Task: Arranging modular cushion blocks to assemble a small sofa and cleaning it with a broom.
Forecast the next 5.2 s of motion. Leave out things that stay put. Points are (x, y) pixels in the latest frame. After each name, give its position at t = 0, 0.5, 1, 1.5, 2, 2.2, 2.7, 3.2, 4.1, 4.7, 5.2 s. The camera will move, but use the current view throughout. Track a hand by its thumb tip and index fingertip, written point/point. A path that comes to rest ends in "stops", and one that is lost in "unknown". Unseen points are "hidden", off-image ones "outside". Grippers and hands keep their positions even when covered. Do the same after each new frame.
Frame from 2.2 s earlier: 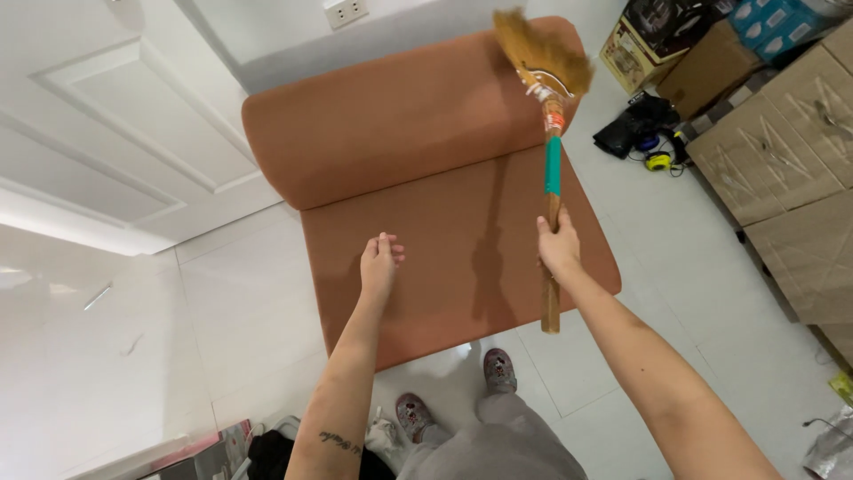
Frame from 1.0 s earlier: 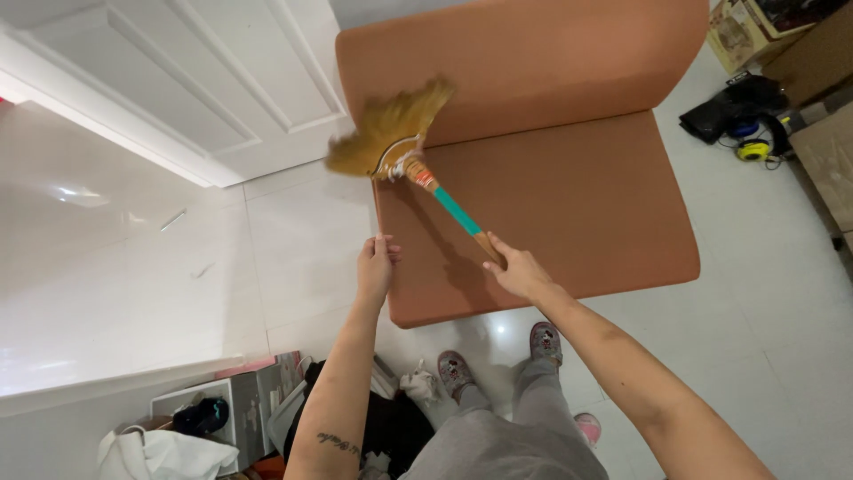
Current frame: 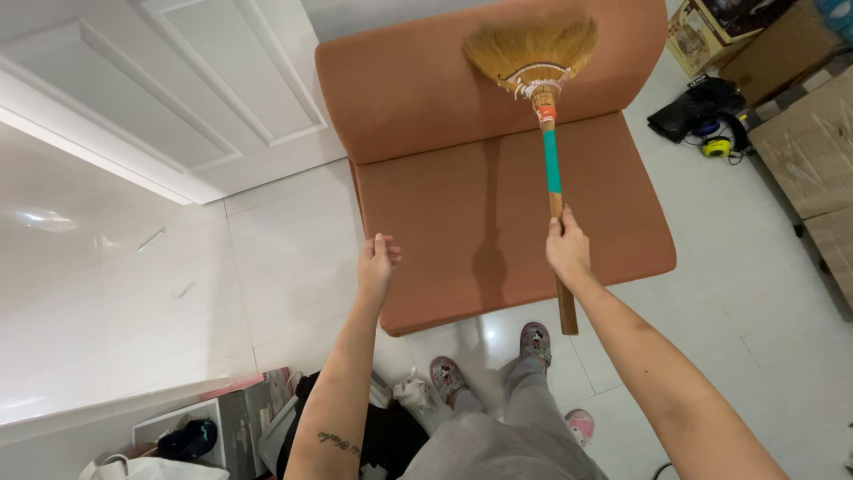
straw broom with teal-banded wooden handle: (552, 157) (457, 176) (383, 256) (471, 212) (548, 205) (512, 212) (418, 262) (565, 244) (676, 245) (538, 230) (390, 274)
left hand: (379, 236)/(391, 241) (369, 245)/(383, 248) (358, 259)/(371, 261) (385, 251)/(397, 255) (418, 246)/(429, 252) (400, 247)/(412, 252) (403, 262)/(400, 264) (459, 271)/(459, 272) (480, 274)/(485, 278) (386, 279)/(397, 283) (306, 300)/(320, 301)
right hand: (554, 220)/(567, 203) (490, 230)/(494, 207) (444, 279)/(442, 260) (523, 257)/(537, 251) (581, 269)/(597, 281) (554, 268)/(571, 269) (487, 291)/(500, 279) (622, 295)/(638, 280) (678, 296)/(685, 289) (569, 287)/(561, 268) (441, 319)/(427, 290)

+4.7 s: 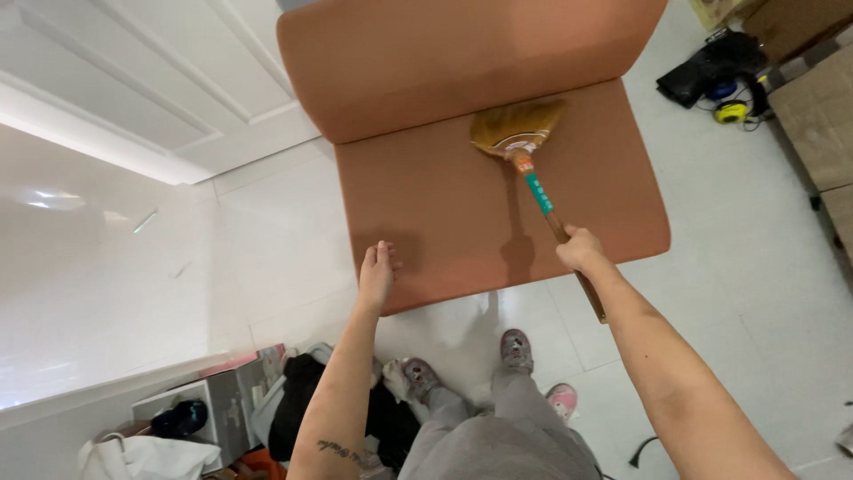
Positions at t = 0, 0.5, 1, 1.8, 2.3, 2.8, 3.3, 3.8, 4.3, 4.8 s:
straw broom with teal-banded wooden handle: (537, 191) (386, 238) (336, 314) (571, 251) (530, 268) (443, 278) (391, 337) (535, 288) (613, 313) (472, 343)
left hand: (381, 243)/(392, 246) (302, 265)/(317, 266) (304, 271)/(319, 272) (402, 283)/(410, 286) (384, 295)/(395, 298) (333, 317)/(347, 315) (338, 312)/(354, 310) (381, 309)/(392, 312) (415, 312)/(424, 314) (414, 308)/(425, 310)
right hand: (567, 249)/(560, 229) (438, 281)/(423, 253) (413, 312)/(385, 302) (587, 313)/(598, 306) (550, 327)/(560, 315) (477, 335)/(482, 316) (457, 371)/(446, 343) (552, 357)/(563, 333) (599, 372)/(620, 357) (507, 407)/(511, 371)

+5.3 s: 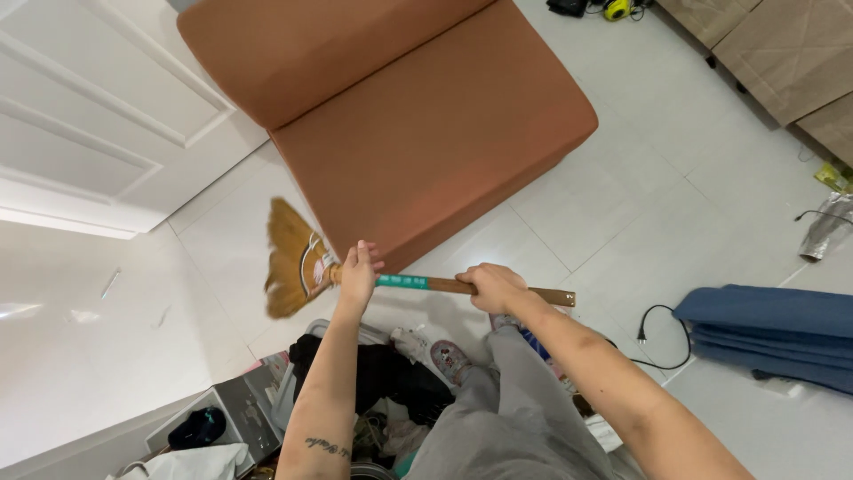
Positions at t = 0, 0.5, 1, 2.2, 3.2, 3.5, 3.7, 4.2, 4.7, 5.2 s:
straw broom with teal-banded wooden handle: (400, 281) (509, 191) (654, 166) outside outside outside outside outside outside outside
left hand: (360, 243)/(373, 246) (412, 208)/(422, 214) (545, 152)/(549, 163) (726, 49)/(730, 54) outside outside outside outside outside outside
right hand: (480, 294)/(455, 279) (567, 252)/(558, 230) (674, 228)/(684, 220) (833, 90)/(830, 99) outside outside outside outside outside outside

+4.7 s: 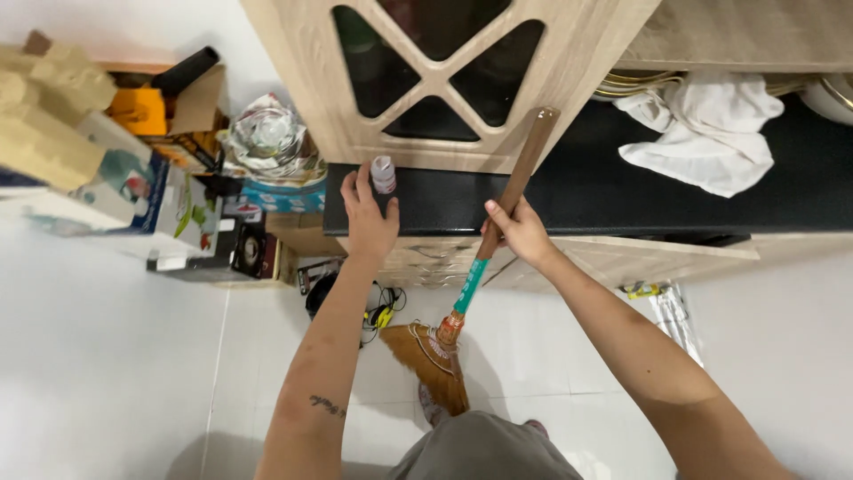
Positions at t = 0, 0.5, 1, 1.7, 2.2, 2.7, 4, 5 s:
straw broom with teal-banded wooden handle: (472, 284) (506, 295) (601, 356) outside outside (692, 457) (401, 336) (367, 329)
small white and pink bottle: (384, 175) (416, 187) (548, 246) (738, 410) (804, 449) outside hidden hidden
left hand: (393, 202)/(368, 164) (418, 197)/(426, 166) (562, 250)/(545, 224) (738, 410)/(711, 378) (747, 430)/(734, 408) (633, 350)/(628, 340) (316, 324)/(320, 317) (351, 331)/(320, 322)
right hand: (489, 201)/(494, 206) (544, 218)/(546, 225) (673, 293)/(664, 297) outside outside (797, 418)/(774, 420) (389, 285)/(396, 295) (338, 314)/(340, 306)

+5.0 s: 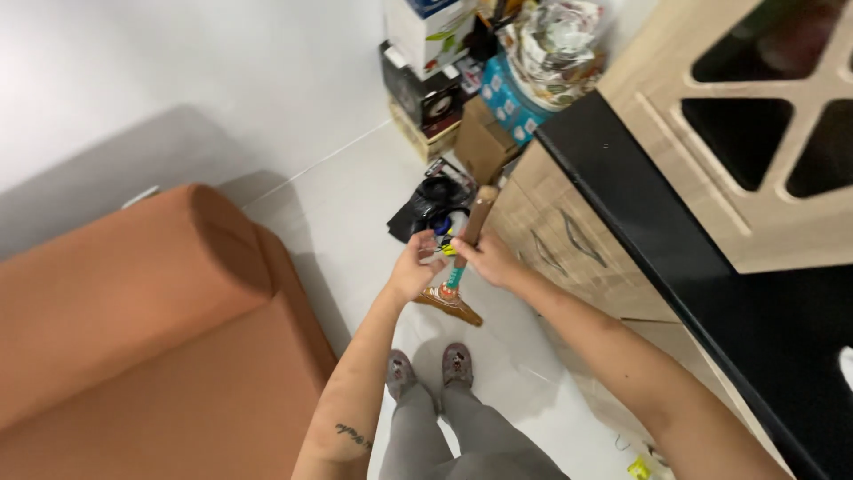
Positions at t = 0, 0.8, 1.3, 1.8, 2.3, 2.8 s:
straw broom with teal-banded wooden handle: (456, 273) (327, 316) (275, 360) (287, 350) (275, 367) (255, 394)
left hand: (444, 262)/(432, 234) (339, 321)/(323, 305) (242, 345)/(237, 349) (252, 345)/(249, 349) (216, 363)/(200, 372) (237, 369)/(195, 396)
right hand: (456, 242)/(460, 240) (326, 330)/(316, 293) (354, 322)/(347, 299) (363, 317)/(356, 299) (366, 331)/(356, 312) (372, 333)/(362, 314)

